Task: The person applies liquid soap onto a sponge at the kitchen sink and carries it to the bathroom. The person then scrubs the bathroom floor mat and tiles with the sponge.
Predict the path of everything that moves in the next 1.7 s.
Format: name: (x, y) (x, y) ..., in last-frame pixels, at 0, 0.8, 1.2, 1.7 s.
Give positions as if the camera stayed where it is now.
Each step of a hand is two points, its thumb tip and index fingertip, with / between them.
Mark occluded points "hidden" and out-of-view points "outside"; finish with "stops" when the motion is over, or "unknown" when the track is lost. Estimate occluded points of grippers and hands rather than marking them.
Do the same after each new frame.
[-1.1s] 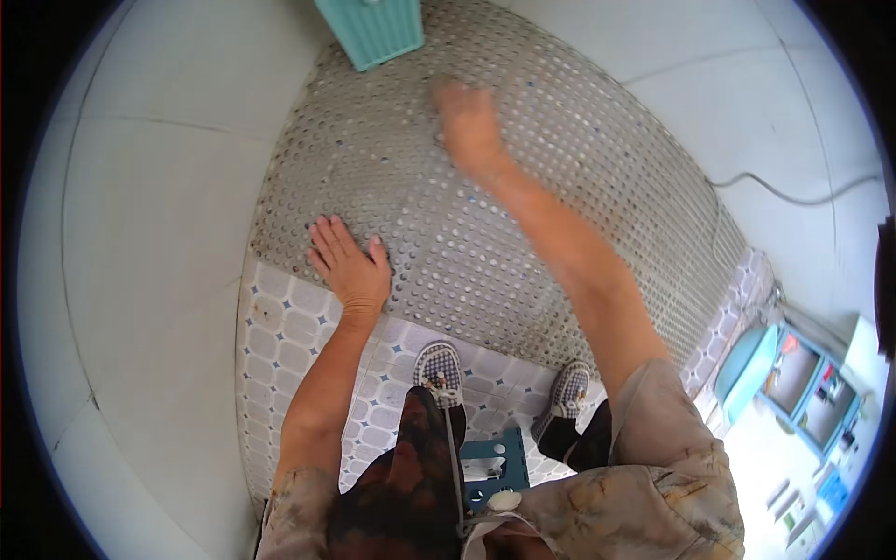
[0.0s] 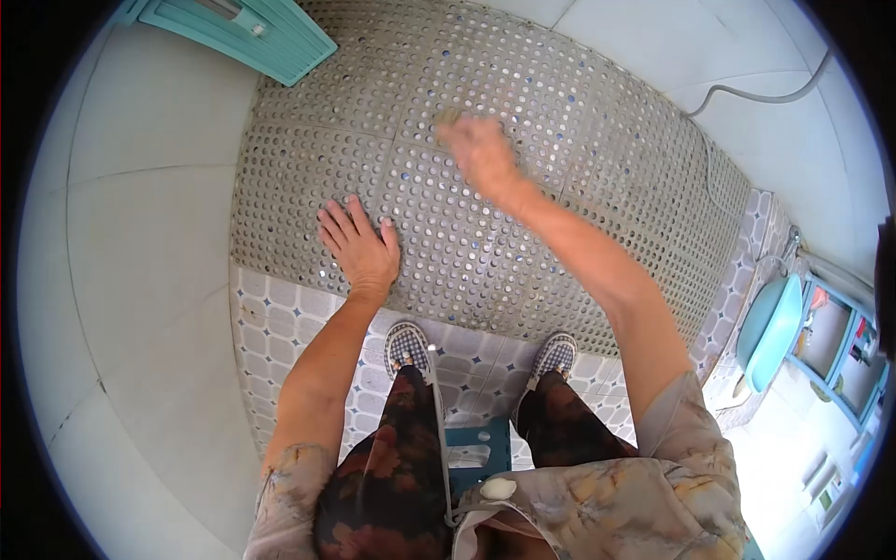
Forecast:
yellowish-brown scrubbing sponge: (448, 122) (475, 74) (523, 34) (420, 140)
right hand: (459, 150)/(444, 138) (467, 109)/(459, 93) (520, 49)/(518, 31) (445, 144)/(433, 142)

